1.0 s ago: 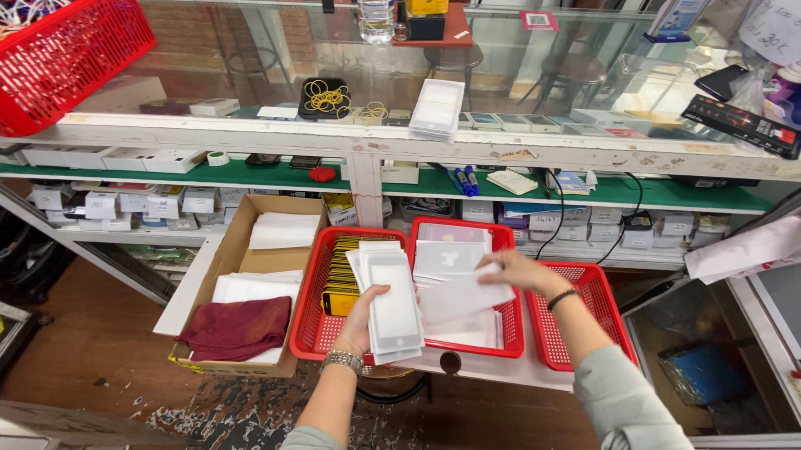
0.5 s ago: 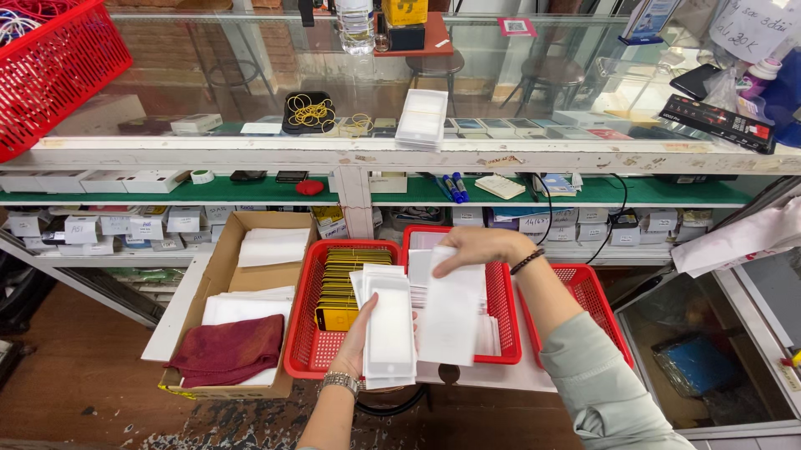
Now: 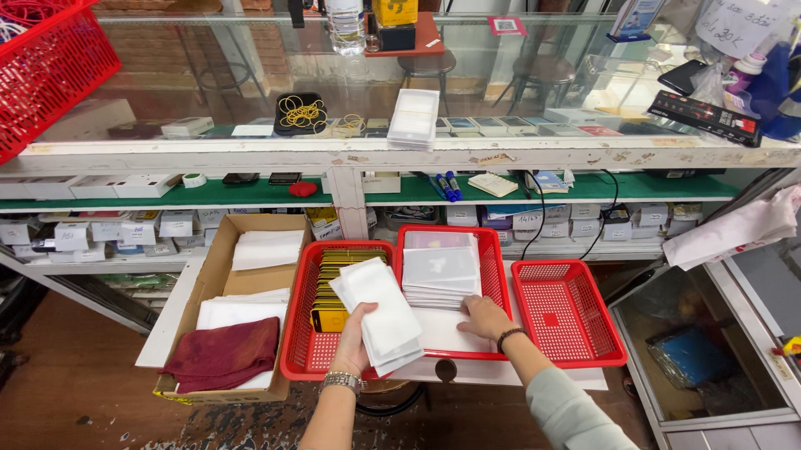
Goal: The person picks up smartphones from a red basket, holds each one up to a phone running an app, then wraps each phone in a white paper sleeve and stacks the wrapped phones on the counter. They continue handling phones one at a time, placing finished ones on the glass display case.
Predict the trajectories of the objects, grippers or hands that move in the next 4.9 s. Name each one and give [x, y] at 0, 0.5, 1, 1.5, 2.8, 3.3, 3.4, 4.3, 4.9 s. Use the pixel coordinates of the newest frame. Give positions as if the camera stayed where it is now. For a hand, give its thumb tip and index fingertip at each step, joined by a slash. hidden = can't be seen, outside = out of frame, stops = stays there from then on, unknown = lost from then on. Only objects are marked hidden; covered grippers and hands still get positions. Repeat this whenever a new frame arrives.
stack of white sleeved phone parts: [379, 315] [373, 307] [418, 312] [434, 297] [404, 269] [351, 255] [345, 243] [349, 209] [387, 251]
translucent white sleeve: [448, 330] [448, 323] [416, 306] hidden hidden hidden hidden hidden hidden
yellow rubber band: hidden hidden hidden hidden hidden hidden hidden [369, 136] [423, 222]
left hand: [374, 303]/[386, 304] [369, 301]/[368, 293] [406, 291]/[413, 288] [431, 305]/[420, 270] [404, 257]/[396, 248] [350, 245]/[358, 242] [341, 231]/[347, 227] [338, 199]/[352, 196] [382, 245]/[394, 238]
right hand: [455, 327]/[463, 309] [466, 317]/[463, 294] [406, 265]/[405, 237] [448, 295]/[443, 272] [419, 279]/[417, 270] [379, 244]/[388, 237] [383, 207]/[386, 194] [377, 144]/[376, 138] [445, 200]/[442, 217]

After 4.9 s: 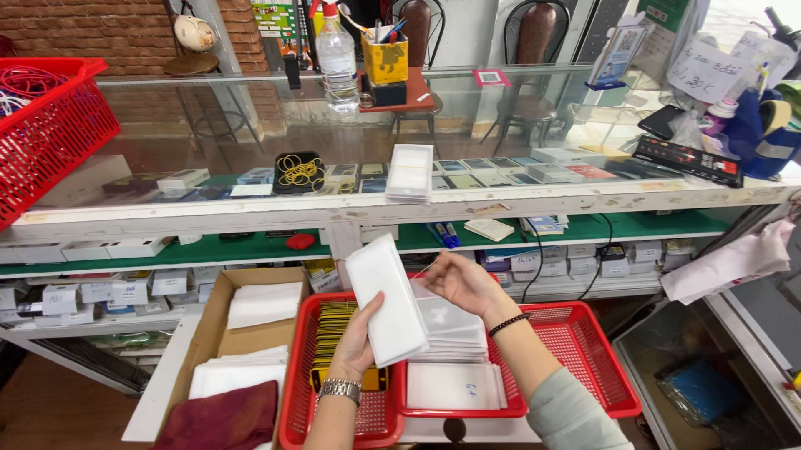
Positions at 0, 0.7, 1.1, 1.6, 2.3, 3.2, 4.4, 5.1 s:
stack of white sleeved phone parts: [386, 300] [410, 310] [436, 238] [451, 172] stops
yellow rubber band: [421, 271] [425, 301] hidden hidden hidden hidden hidden hidden
white sleeve marked 6+: [449, 385] [449, 385] [449, 385] [449, 385] [446, 389] [407, 334] [400, 330] hidden
plain white sleeve: hidden hidden hidden hidden hidden [433, 384] [411, 337] [382, 351]
left hand: [380, 296]/[391, 288] [410, 302]/[405, 294] [423, 237]/[406, 221] [401, 264]/[402, 260] [434, 357]/[436, 347] [407, 329]/[415, 314] [403, 321]/[423, 318] [381, 331]/[402, 337]
right hand: [441, 249]/[439, 265] [444, 294]/[434, 295] [459, 263]/[454, 239] [453, 194]/[470, 171] [453, 392]/[454, 367] [444, 393]/[451, 360] [446, 348]/[452, 344] [459, 377]/[452, 366]

